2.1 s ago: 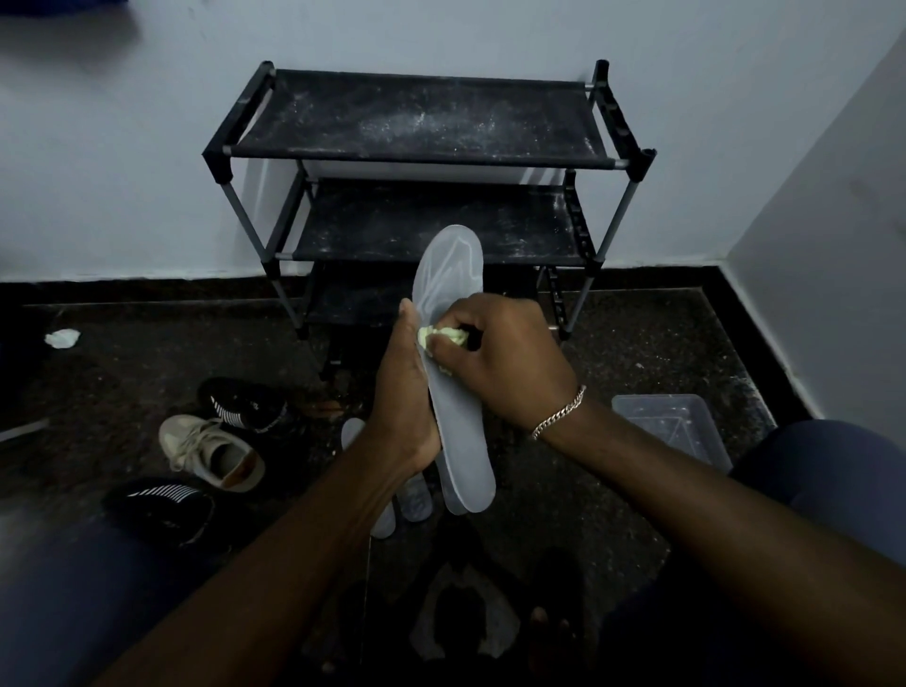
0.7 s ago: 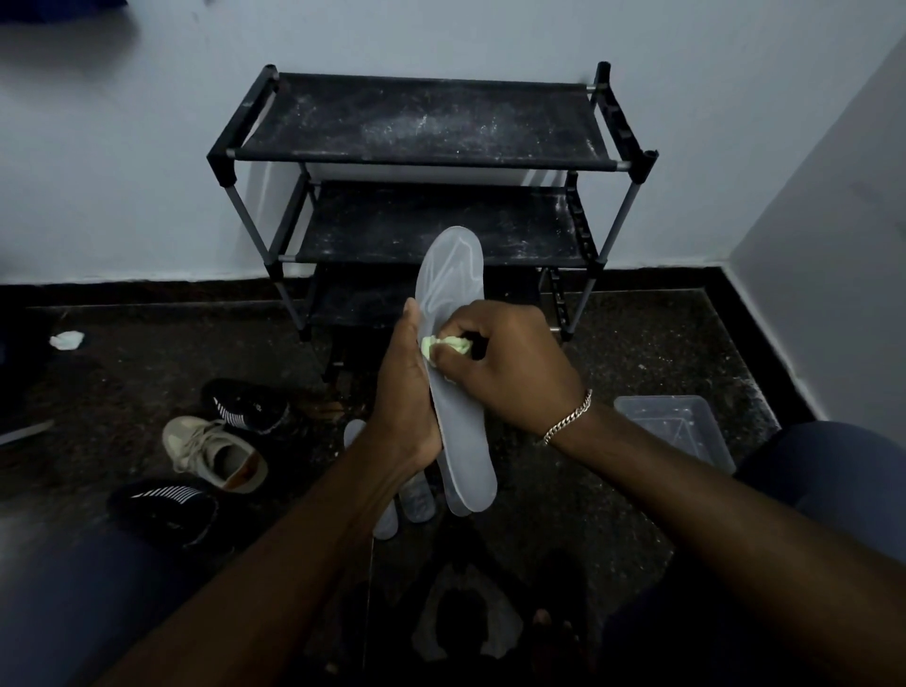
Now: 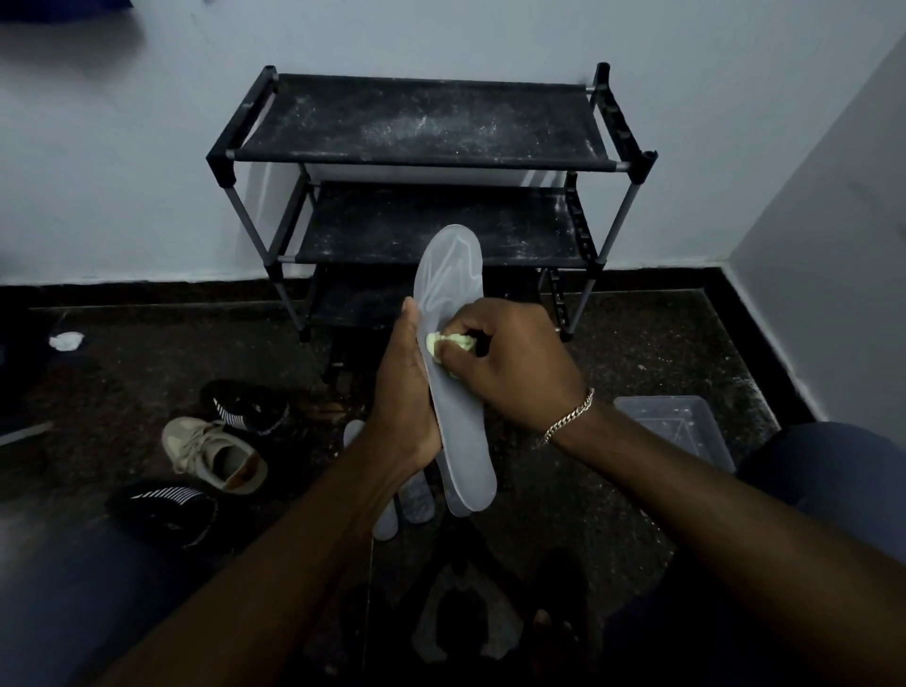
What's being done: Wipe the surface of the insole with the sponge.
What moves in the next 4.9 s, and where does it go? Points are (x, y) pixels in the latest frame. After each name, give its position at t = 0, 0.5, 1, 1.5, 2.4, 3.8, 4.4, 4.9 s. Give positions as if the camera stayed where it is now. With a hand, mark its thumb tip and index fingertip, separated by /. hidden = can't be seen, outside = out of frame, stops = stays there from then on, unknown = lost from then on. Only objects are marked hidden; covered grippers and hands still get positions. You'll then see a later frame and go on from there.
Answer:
plain light grey insole: (454, 391) (460, 381) (458, 386) (457, 375) (460, 377) (462, 370) (465, 375) (468, 375)
small pale yellow sponge: (449, 343) (456, 323) (448, 335) (465, 324) (465, 327) (491, 304) (481, 317) (480, 306)
left hand: (414, 307)/(469, 307) (422, 312)/(474, 308) (418, 314)/(470, 311) (418, 314)/(473, 309) (421, 311)/(474, 307) (424, 308)/(477, 306) (425, 310)/(479, 311) (432, 314)/(477, 312)
right hand: (440, 337)/(451, 343) (446, 319)/(453, 322) (445, 331)/(456, 336) (458, 318)/(468, 322) (458, 326)/(468, 328) (479, 303)/(490, 301) (477, 309)/(487, 309) (473, 302)/(482, 303)

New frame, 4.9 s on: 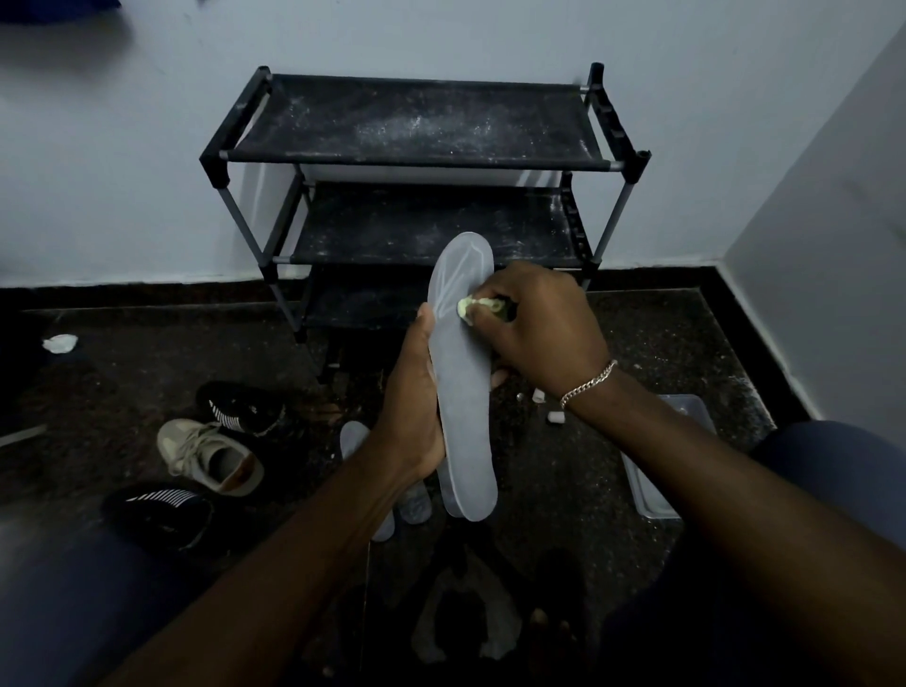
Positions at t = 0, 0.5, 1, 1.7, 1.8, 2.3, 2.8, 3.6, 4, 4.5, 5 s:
plain light grey insole: (463, 375) (462, 382) (464, 385) (464, 392) stops
small pale yellow sponge: (474, 306) (457, 320) (460, 318) (452, 327) (452, 317) (445, 330) (448, 324) (459, 310) (463, 305) (452, 317) (460, 308)
left hand: (426, 314)/(472, 312) (431, 318)/(479, 315) (428, 320)/(474, 316) (430, 325)/(472, 321) (433, 324)/(474, 322) (428, 327)/(472, 319) (445, 305)/(479, 316) (443, 310)/(483, 318) (444, 323)/(482, 329) (463, 312)/(487, 327) (440, 321)/(481, 330)
right hand: (467, 302)/(476, 303) (450, 322)/(459, 321) (452, 315)/(461, 318) (445, 323)/(449, 325) (445, 316)/(449, 318) (438, 329)/(441, 330) (440, 323)/(443, 323) (450, 309)/(455, 308) (455, 301)/(459, 301) (447, 315)/(450, 314) (456, 304)/(459, 303)

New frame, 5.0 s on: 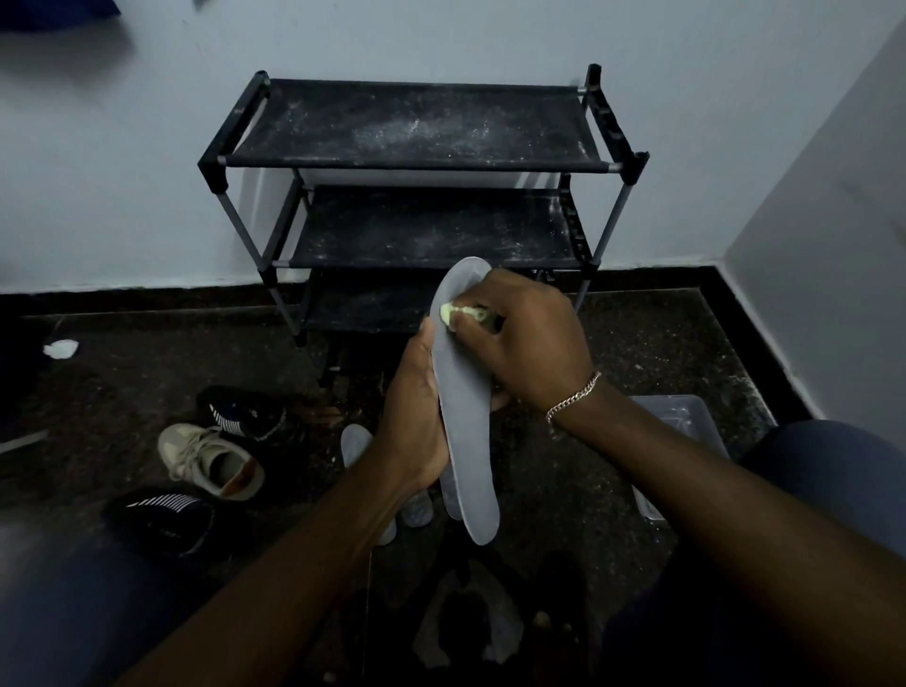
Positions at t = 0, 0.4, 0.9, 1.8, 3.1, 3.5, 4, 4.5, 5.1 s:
small pale yellow sponge: (459, 312) (466, 303) (460, 301) (464, 307) (458, 321) (467, 318) (494, 295) (495, 292) (485, 297)
left hand: (439, 325)/(480, 333) (476, 317)/(485, 309) (468, 332)/(484, 327) (467, 340)/(467, 309) (470, 375)/(472, 326) (475, 375)/(476, 323) stops
right hand: (455, 308)/(458, 307) (461, 296)/(466, 299) (451, 299)/(456, 300) (462, 302)/(465, 303) (455, 315)/(463, 313) (464, 309)/(471, 307) (485, 290)/(492, 286) stops

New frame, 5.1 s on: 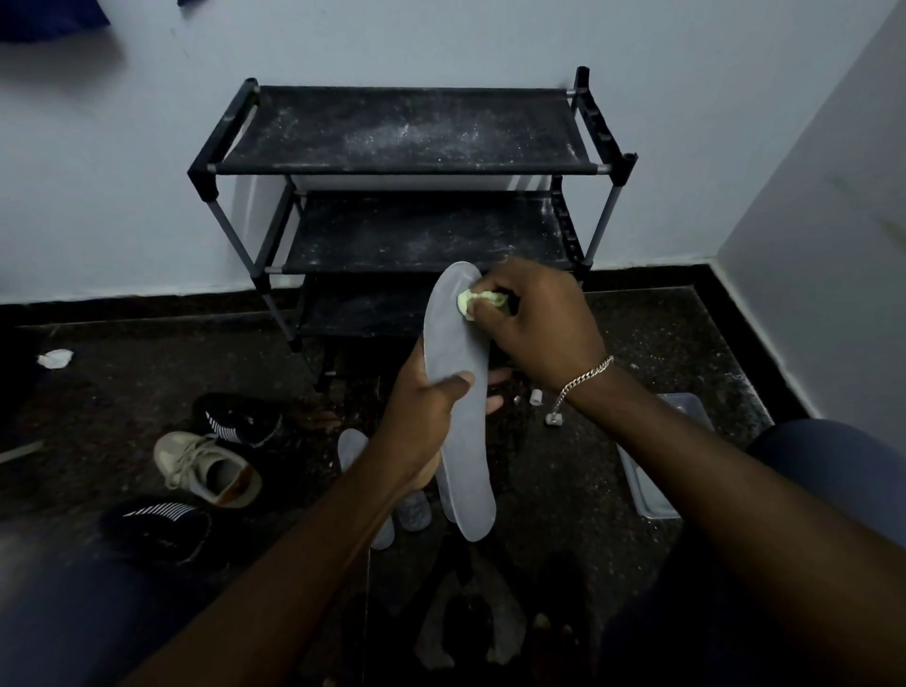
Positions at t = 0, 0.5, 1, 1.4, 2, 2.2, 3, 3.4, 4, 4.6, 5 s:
plain light grey insole: (467, 404) (473, 405) (473, 407) (475, 408) (470, 409) (476, 408) (469, 403) (471, 405) (447, 388) (408, 366) (381, 298)
small pale yellow sponge: (476, 300) (487, 282) (478, 284) (482, 282) (457, 303) (489, 274) (492, 289) (475, 290) (489, 288) (433, 377) (401, 300)
left hand: (473, 376)/(470, 324) (478, 376)/(469, 321) (480, 378)/(468, 321) (480, 380)/(472, 323) (477, 381)/(472, 322) (488, 381)/(480, 321) (478, 376)/(465, 316) (477, 378)/(468, 322) (456, 362)/(446, 314) (404, 340)/(397, 312) (372, 303)/(365, 297)
right hand: (474, 294)/(481, 288) (486, 278)/(489, 272) (473, 286)/(478, 279) (477, 282)/(482, 276) (460, 296)/(461, 289) (485, 272)/(486, 265) (487, 280)/(492, 284) (474, 282)/(479, 278) (483, 290)/(486, 288) (425, 363)/(428, 360) (391, 287)/(399, 290)

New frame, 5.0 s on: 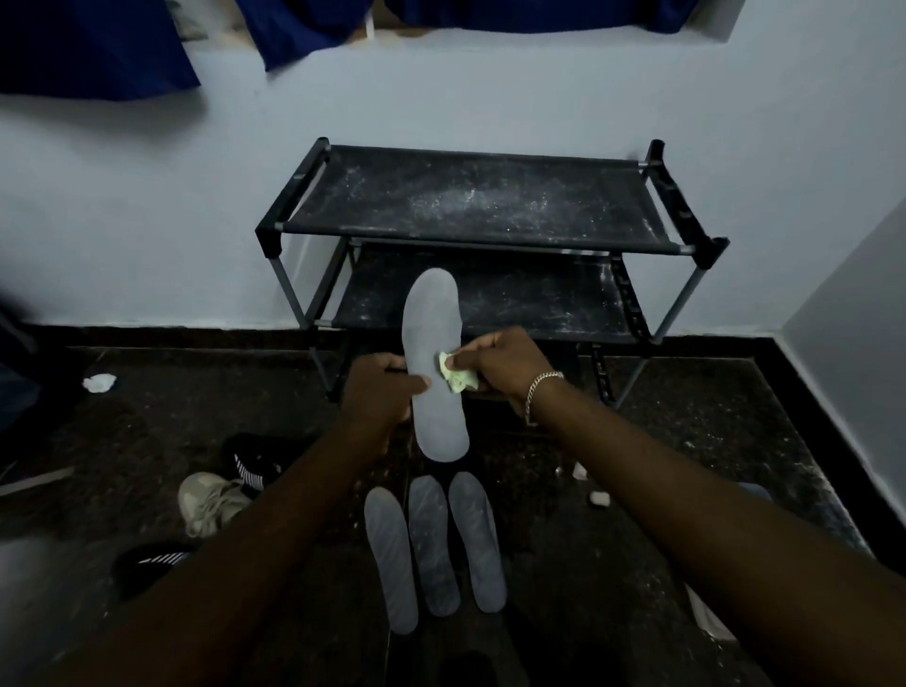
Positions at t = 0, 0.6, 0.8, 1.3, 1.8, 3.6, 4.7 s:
plain light grey insole: (433, 365) (421, 290) (418, 285) (417, 284) (413, 291) stops
small pale yellow sponge: (457, 374) (436, 296) (437, 289) (452, 294) (450, 374) (402, 559) (492, 446)
grey insole with white streaks: (392, 558) (392, 558) (392, 558) (392, 558) (392, 558) (390, 553) (448, 400)
left hand: (426, 376)/(420, 369) (419, 297)/(398, 293) (416, 293)/(395, 291) (402, 295)/(383, 294) (399, 380)/(383, 376) (368, 565)/(369, 563) (458, 439)/(471, 433)
right hand: (449, 360)/(455, 362) (428, 291)/(438, 294) (430, 288)/(440, 289) (449, 289)/(453, 293) (444, 379)/(445, 371) (396, 555)/(398, 562) (487, 445)/(486, 441)

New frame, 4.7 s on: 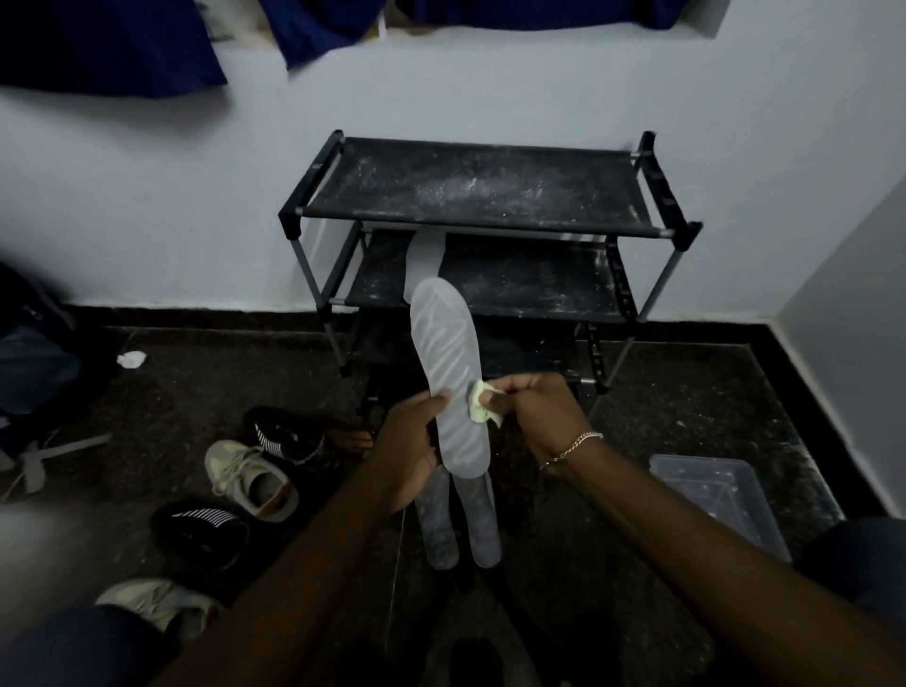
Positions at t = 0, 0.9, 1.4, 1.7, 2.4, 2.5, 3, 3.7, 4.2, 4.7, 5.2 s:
small pale yellow sponge: (483, 402) (494, 418) (484, 433) (478, 433) (478, 439) (485, 431) (478, 432) (477, 435) (488, 428) (477, 434) (482, 442)
grey insole with white streaks: (450, 375) (453, 337) (453, 336) (453, 333) (453, 325) (455, 326) (466, 325) (464, 324) (454, 328) (451, 326) (446, 327)
left hand: (452, 395)/(465, 392) (459, 347)/(500, 375) (447, 338)/(495, 341) (445, 334)/(494, 337) (446, 331)/(493, 335) (449, 334)/(496, 336) (457, 337)/(504, 341) (454, 336)/(506, 344) (447, 336)/(498, 339) (442, 332)/(491, 335) (440, 334)/(488, 336)
right hand: (478, 402)/(477, 398) (489, 426)/(481, 406) (483, 439)/(475, 422) (478, 440)/(470, 426) (468, 437)/(472, 439) (474, 428)/(476, 429) (471, 431)/(469, 435) (469, 438)/(471, 441) (477, 426)/(482, 433) (466, 439)/(469, 440) (469, 443)/(473, 443)

